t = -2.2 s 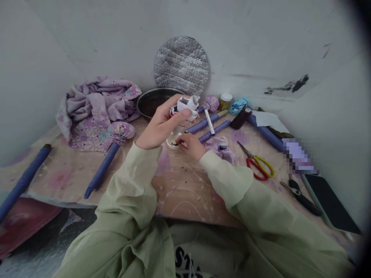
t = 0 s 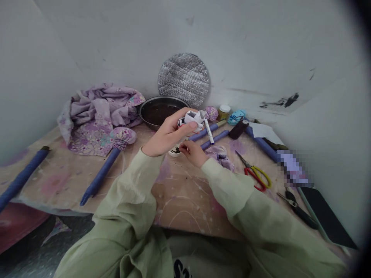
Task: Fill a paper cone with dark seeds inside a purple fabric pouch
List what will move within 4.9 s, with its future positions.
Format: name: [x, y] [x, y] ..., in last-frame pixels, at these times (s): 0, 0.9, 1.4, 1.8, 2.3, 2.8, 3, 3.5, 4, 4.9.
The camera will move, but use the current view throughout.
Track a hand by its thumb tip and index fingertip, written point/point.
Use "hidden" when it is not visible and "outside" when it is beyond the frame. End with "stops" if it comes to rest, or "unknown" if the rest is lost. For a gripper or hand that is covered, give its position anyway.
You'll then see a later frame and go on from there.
white paper cone with red lines: [192, 120] [195, 123] [209, 149] [207, 144] [210, 143] [210, 143] [211, 140] [216, 140] [214, 143] [219, 146]
left hand: [200, 124]/[203, 121] [201, 126]/[206, 121] [216, 159]/[229, 149] [214, 160]/[221, 141] [214, 149]/[219, 139] [210, 147]/[214, 138] [208, 145]/[213, 137] [219, 146]/[214, 148] [220, 150]/[219, 146] [223, 156]/[230, 137]
right hand: [181, 151]/[179, 152] [184, 154]/[183, 155] [223, 142]/[223, 141] [236, 161]/[241, 156] [220, 149]/[216, 146] [222, 146]/[219, 148] [228, 143]/[226, 145] [237, 140]/[234, 141] [228, 142]/[229, 144] [233, 147]/[228, 150]

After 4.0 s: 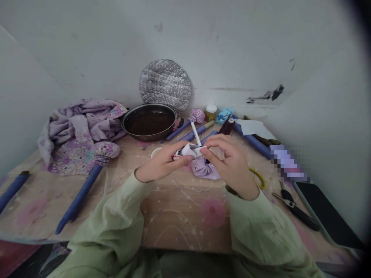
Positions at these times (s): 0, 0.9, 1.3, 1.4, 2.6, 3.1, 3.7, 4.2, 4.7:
white paper cone with red lines: [188, 151] [191, 155] [192, 156] [192, 155] [189, 154] [189, 156] [190, 160] [189, 156] [187, 156]
left hand: [194, 159]/[195, 154] [196, 166]/[201, 145] [192, 163]/[196, 156] [192, 162]/[196, 154] [185, 159]/[194, 145] [190, 161]/[199, 145] [193, 160]/[200, 146] [196, 159]/[197, 140] [193, 156]/[194, 142]
right hand: [201, 150]/[203, 152] [206, 155]/[200, 159] [202, 162]/[203, 161] [202, 156]/[205, 159] [205, 169]/[197, 170] [200, 163]/[189, 162] [181, 174]/[181, 168] [196, 158]/[188, 159] [188, 161]/[183, 167]

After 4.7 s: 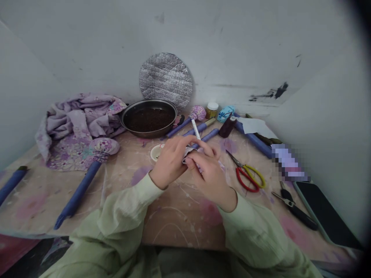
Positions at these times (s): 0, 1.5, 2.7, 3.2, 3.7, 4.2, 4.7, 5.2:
white paper cone with red lines: [188, 154] [169, 142] [172, 149] [157, 136] [148, 132] [149, 133] [151, 135] [153, 136]
left hand: [193, 154]/[195, 139] [177, 143]/[176, 137] [182, 150]/[182, 143] [170, 138]/[166, 130] [163, 134]/[158, 127] [164, 135]/[159, 128] [165, 138]/[162, 129] [168, 141]/[164, 132]
right hand: [188, 159]/[183, 165] [173, 150]/[167, 152] [178, 160]/[172, 151] [164, 187]/[161, 190] [167, 174]/[167, 175] [167, 172]/[167, 170] [164, 156]/[161, 150] [159, 196]/[158, 196]

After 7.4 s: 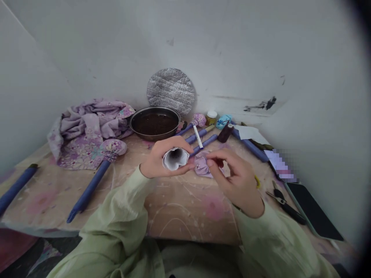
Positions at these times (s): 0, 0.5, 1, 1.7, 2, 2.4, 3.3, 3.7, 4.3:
white paper cone with red lines: [176, 158] [187, 152] [191, 147] [187, 161] [185, 141] [172, 136] [185, 152] [186, 145] [194, 152]
white marker pen: [198, 137] [198, 137] [198, 137] [198, 137] [198, 137] [198, 137] [205, 127] [209, 135] [220, 160]
red and yellow scissors: [240, 173] [240, 173] [240, 171] [241, 172] [240, 167] [235, 168] [235, 164] [234, 161] [234, 161]
left hand: [194, 168]/[193, 154] [198, 158]/[198, 144] [195, 158]/[197, 132] [199, 168]/[200, 150] [197, 154]/[191, 132] [182, 130]/[181, 125] [195, 160]/[194, 145] [194, 151]/[192, 139] [202, 158]/[202, 147]
right hand: [210, 161]/[205, 161] [193, 195]/[192, 191] [241, 172]/[243, 177] [244, 177]/[248, 180] [244, 172]/[248, 174] [233, 160]/[237, 166] [209, 132]/[209, 129] unknown

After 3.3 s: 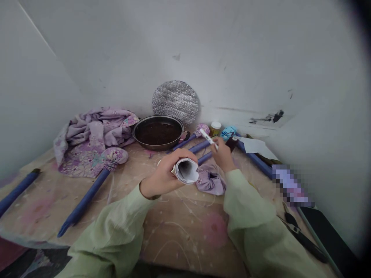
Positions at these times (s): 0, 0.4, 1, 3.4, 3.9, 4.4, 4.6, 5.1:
white paper cone with red lines: [185, 171] [187, 161] [196, 169] [192, 161] [197, 194] [183, 181] [179, 166] [174, 165]
white marker pen: [209, 139] [213, 149] [228, 182] [209, 166] [203, 173] [195, 180] [192, 183] [190, 184]
left hand: [196, 179]/[195, 164] [195, 168]/[194, 155] [203, 176]/[204, 164] [187, 159]/[190, 145] [216, 195]/[220, 193] [201, 179]/[204, 180] [176, 149]/[179, 155] [166, 140]/[167, 159]

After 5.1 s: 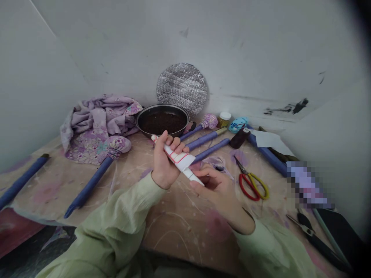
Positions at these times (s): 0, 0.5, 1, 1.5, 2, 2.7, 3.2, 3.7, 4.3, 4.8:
white paper cone with red lines: [176, 155] [199, 140] [193, 162] [189, 156] [186, 163] [192, 156] [216, 151] [225, 151] [210, 158] [209, 165]
white marker pen: [193, 177] [230, 159] [217, 179] [242, 166] [237, 134] [225, 148] [233, 150] [233, 150] [236, 152] [236, 153]
small purple fabric pouch: [217, 166] [217, 166] [217, 166] [217, 166] [217, 166] [217, 166] [220, 180] [216, 191] stops
left hand: [168, 126]/[169, 148] [157, 126]/[171, 117] [200, 163]/[202, 156] [196, 162]/[197, 155] [203, 172]/[203, 157] [208, 166]/[205, 149] [234, 160]/[225, 149] [246, 161]/[234, 149] [225, 165]/[218, 159] [224, 177]/[216, 168]
right hand: [190, 183]/[192, 178] [222, 162]/[220, 155] [208, 178]/[201, 173] [242, 171]/[246, 166] [249, 139]/[249, 137] [229, 155]/[227, 155] [220, 173]/[217, 170] [219, 179]/[216, 178] [237, 172]/[234, 167] [237, 172]/[234, 168]

